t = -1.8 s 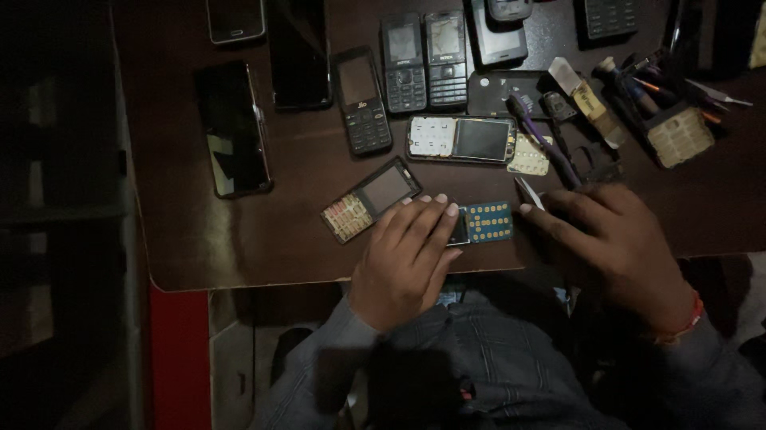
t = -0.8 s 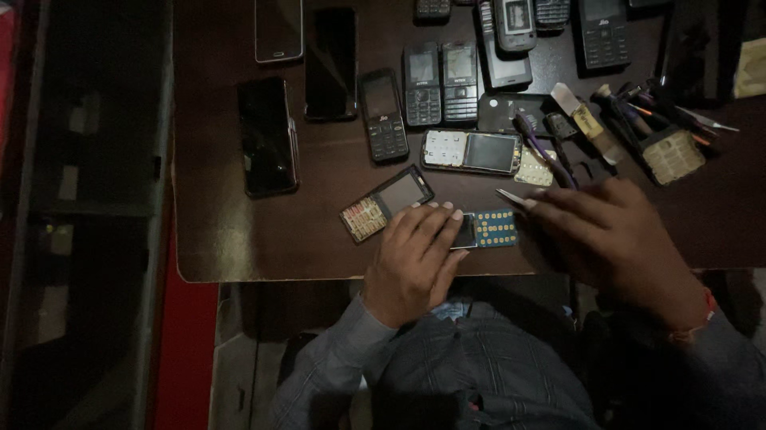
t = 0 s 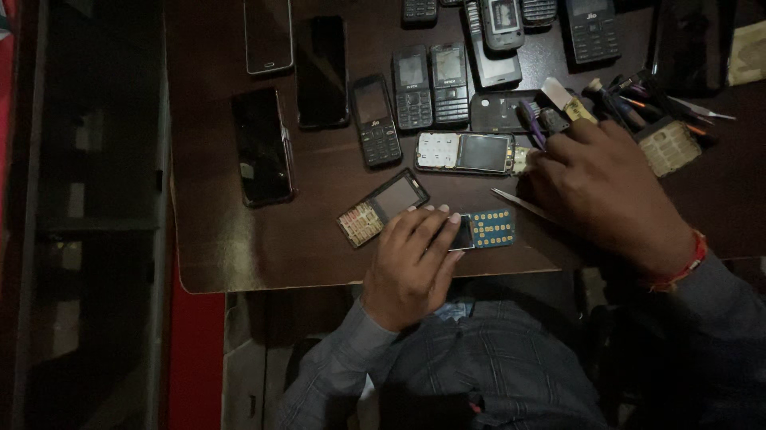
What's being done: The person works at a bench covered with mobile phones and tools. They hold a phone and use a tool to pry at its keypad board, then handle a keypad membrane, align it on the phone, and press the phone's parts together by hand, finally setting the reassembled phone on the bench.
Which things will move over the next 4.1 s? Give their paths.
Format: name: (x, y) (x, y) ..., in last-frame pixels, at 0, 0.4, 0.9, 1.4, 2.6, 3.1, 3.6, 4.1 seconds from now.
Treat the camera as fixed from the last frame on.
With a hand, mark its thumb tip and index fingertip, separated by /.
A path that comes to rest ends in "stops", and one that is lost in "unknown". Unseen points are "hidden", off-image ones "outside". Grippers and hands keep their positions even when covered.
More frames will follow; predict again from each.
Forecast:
white and cream keypad membrane: (525, 160) (545, 193) (508, 244) (495, 269) (483, 295) (486, 286) (500, 292) (507, 300)
left hand: (459, 251)/(455, 216) (462, 254)/(454, 216) (499, 265)/(495, 233) (484, 261)/(485, 246) (491, 293)/(490, 278) (491, 283)/(492, 276) (486, 281)/(490, 272) (491, 292)/(497, 279)
right hand: (534, 190)/(538, 170) (551, 220)/(546, 185) (520, 264)/(511, 242) (506, 265)/(507, 239) (502, 289)/(510, 270) (497, 281)/(510, 262) (623, 199)/(632, 206) (569, 265)/(570, 245)

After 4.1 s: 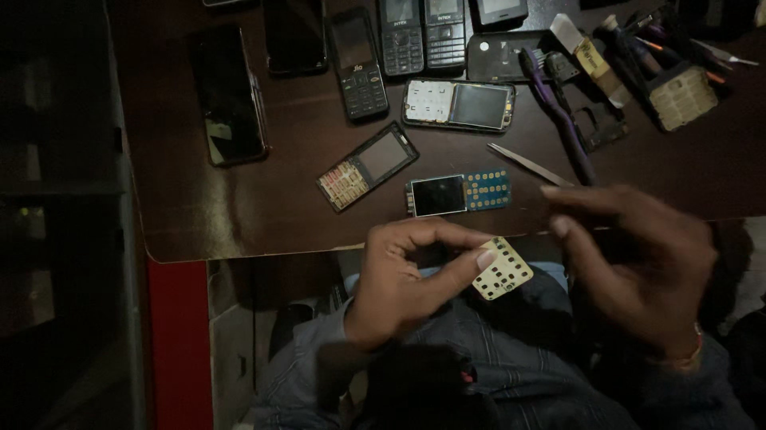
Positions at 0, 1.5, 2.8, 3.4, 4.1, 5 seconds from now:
left hand: (484, 259)/(490, 245) (468, 263)/(478, 255) (463, 265)/(471, 254) (466, 256)/(471, 248) (471, 261)/(472, 249) (461, 254)/(463, 234)
right hand: (567, 229)/(569, 208) (547, 246)/(563, 229) (548, 262)/(562, 237) (540, 259)/(551, 225) (503, 265)/(500, 248) (505, 262)/(507, 244)

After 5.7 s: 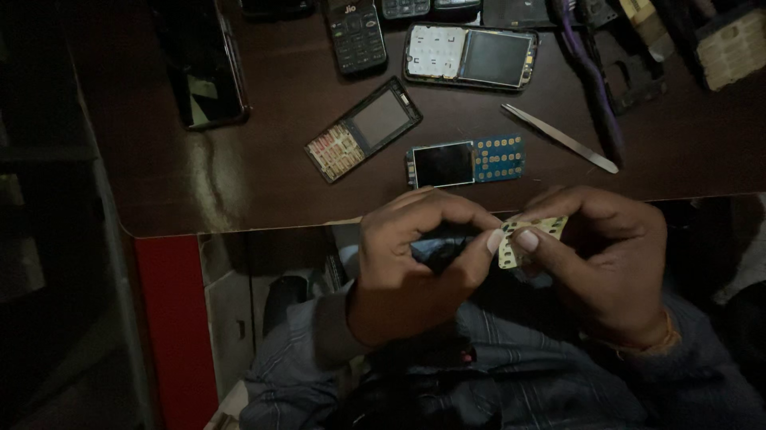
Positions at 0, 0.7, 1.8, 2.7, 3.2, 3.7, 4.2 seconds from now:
white and cream keypad membrane: (529, 239) (530, 235) (522, 231) (523, 230) (531, 217) (519, 212) (511, 207)
left hand: (489, 243)/(492, 227) (496, 236)/(491, 218) (490, 231)/(488, 214) (455, 216)/(464, 199) (503, 244)/(496, 208) (484, 222)/(492, 192) (476, 220)/(475, 187)
right hand: (525, 236)/(523, 222) (523, 232)/(522, 216) (517, 231)/(520, 218) (526, 224)/(524, 218) (538, 219)/(533, 210) (538, 224)/(527, 192) (541, 225)/(539, 199)

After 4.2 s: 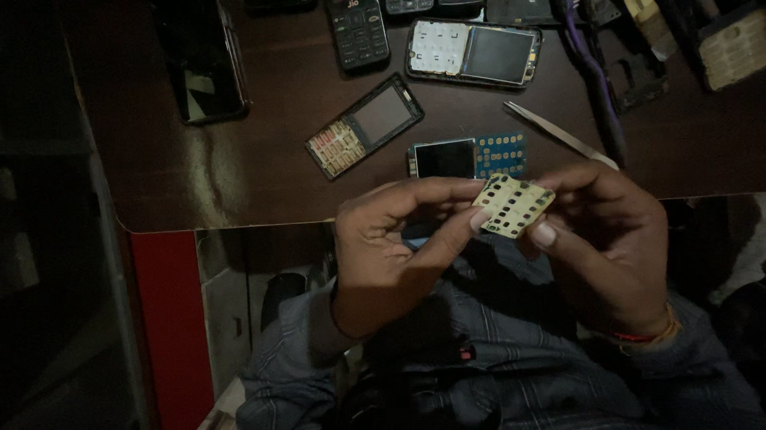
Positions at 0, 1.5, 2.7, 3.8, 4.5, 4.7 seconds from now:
white and cream keypad membrane: (512, 205) (483, 212) (484, 213) (500, 229) (492, 215) (491, 215)
left hand: (478, 217)/(477, 185) (484, 235)/(482, 182) (489, 238)/(486, 204) (507, 234)/(508, 206) (491, 238)/(490, 184) (492, 240)/(494, 184)
right hand: (542, 223)/(540, 197) (538, 230)/(548, 221) (522, 242)/(532, 212) (520, 226)/(540, 214) (529, 258)/(547, 233) (525, 254)/(531, 226)

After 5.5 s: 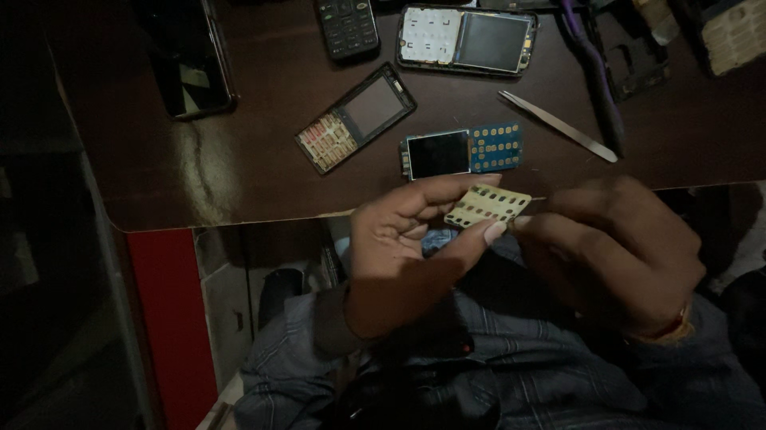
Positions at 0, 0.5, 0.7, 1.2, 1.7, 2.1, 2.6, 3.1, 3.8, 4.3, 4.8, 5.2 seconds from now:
white and cream keypad membrane: (488, 208) (486, 206) (486, 204) (491, 194) (526, 151) (560, 121) (552, 158) (542, 164) (518, 161) (506, 174) (527, 198) (524, 184)
left hand: (490, 233)/(490, 187) (488, 233)/(488, 180) (488, 229)/(489, 179) (488, 217)/(483, 147) (458, 186)/(439, 139) (446, 179)/(438, 126) (418, 173)/(458, 128) (424, 150)/(456, 121) (470, 193)/(470, 160) (470, 198)/(470, 184) (500, 225)/(503, 215) (497, 228)/(494, 216)
right hand: (525, 243)/(530, 219) (525, 245)/(519, 217) (529, 249)/(527, 220) (533, 196)/(530, 175) (566, 147)/(560, 150) (609, 117)/(597, 126) (605, 157)/(591, 169) (598, 163)/(581, 175) (567, 165)/(556, 164) (555, 172)/(545, 157) (586, 189)/(596, 168) (576, 180)/(580, 160)

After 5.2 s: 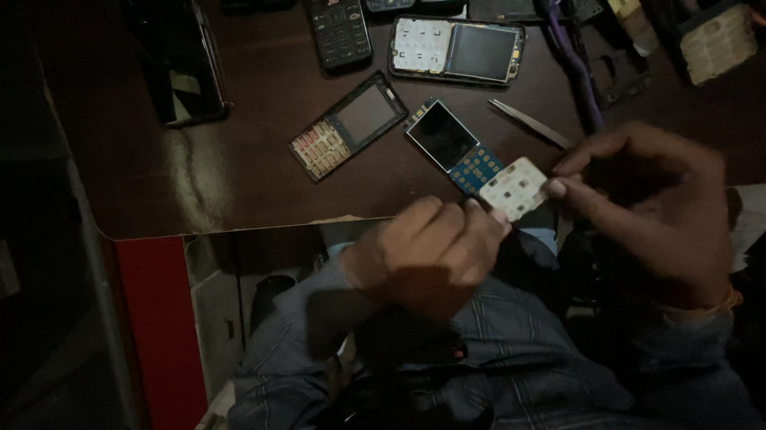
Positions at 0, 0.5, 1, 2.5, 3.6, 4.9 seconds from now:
white and cream keypad membrane: (515, 190) (490, 177) (482, 176) stops
left hand: (489, 233)/(486, 222) (436, 187)/(437, 170) (446, 194)/(454, 175) (419, 174)/(456, 125) (423, 171)/(450, 123) (468, 212)/(462, 183)
right hand: (564, 186)/(568, 166) (535, 172)/(535, 158) (516, 174)/(522, 160) (470, 203)/(507, 161) (481, 203)/(524, 163) (488, 190)/(487, 168)

